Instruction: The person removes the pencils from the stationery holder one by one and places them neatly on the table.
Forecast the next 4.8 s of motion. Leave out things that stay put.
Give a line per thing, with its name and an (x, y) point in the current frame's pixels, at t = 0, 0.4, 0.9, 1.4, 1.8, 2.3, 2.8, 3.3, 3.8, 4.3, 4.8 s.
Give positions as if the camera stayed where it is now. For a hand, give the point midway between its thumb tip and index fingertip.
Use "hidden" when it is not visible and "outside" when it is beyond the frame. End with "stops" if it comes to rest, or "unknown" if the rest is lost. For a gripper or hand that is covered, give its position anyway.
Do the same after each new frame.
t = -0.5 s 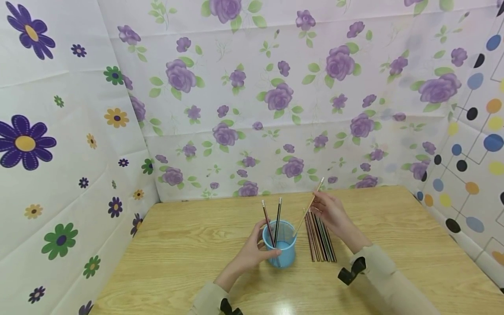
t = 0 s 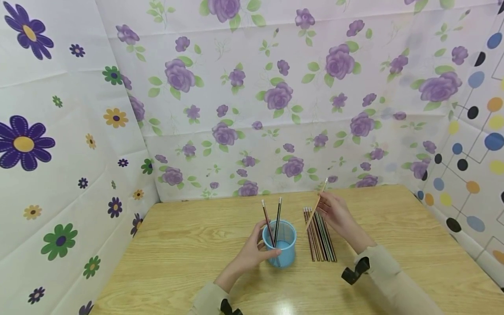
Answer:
yellow pencil: (315, 207) (318, 213) (320, 218) (322, 223) (326, 227) (331, 228) (333, 230) (335, 232) (333, 234) stops
right hand: (315, 193) (317, 195) (318, 200) (320, 205) (321, 207) (323, 210) (324, 212) (327, 213) (325, 218) stops

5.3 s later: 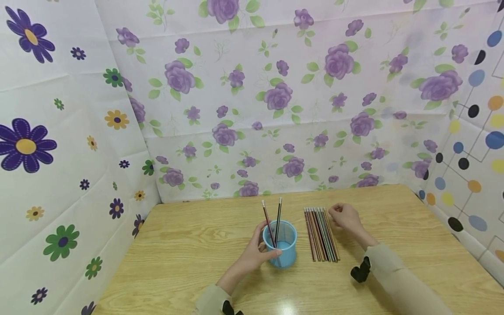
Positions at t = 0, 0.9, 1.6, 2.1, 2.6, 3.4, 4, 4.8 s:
black striped pencil: (278, 223) (278, 223) (278, 223) (278, 223) (278, 223) (281, 221) (287, 219) (292, 217)
right hand: (325, 209) (314, 198) (295, 206) (286, 210) (279, 212) (277, 214) (284, 206) (292, 200)

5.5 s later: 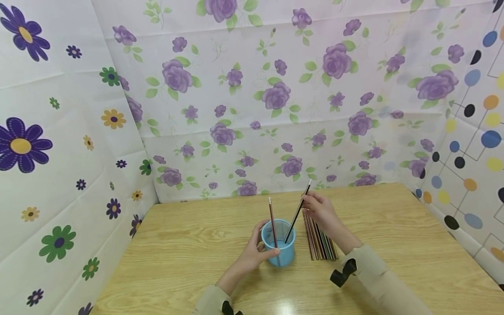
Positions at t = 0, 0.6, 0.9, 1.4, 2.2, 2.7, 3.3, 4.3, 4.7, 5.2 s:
black striped pencil: (298, 212) (303, 211) (306, 209) (312, 208) (321, 215) (326, 218) (330, 225) (334, 228) (335, 228) (338, 228)
right hand: (299, 195) (305, 193) (309, 193) (314, 192) (319, 197) (321, 201) (322, 206) (325, 211) (326, 211) (330, 210)

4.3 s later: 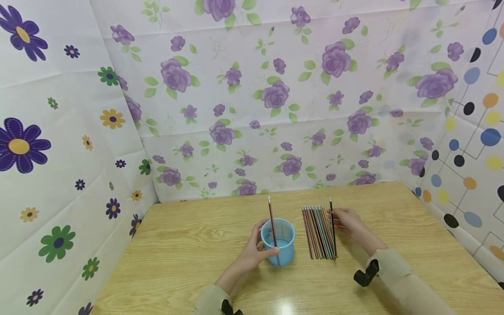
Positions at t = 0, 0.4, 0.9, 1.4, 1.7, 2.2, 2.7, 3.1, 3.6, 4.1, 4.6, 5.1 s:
right hand: (325, 210) (325, 210) (329, 209) (328, 212) (329, 214) (328, 215) (327, 217) (326, 216) (325, 215) (325, 208) (311, 201) (294, 204)

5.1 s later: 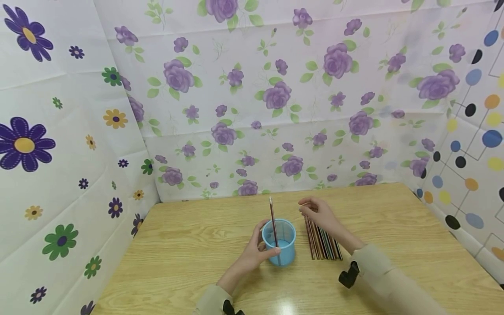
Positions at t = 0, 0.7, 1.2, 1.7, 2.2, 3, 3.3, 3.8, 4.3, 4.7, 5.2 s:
red striped pencil: (274, 223) (271, 223) (273, 224) (277, 221) (292, 207) (317, 206) (321, 212) (330, 217) (337, 222) (338, 228) (339, 232)
right hand: (295, 204) (266, 213) (267, 214) (269, 206) (290, 184) (313, 187) (315, 191) (321, 195) (324, 200) (325, 208) (326, 214)

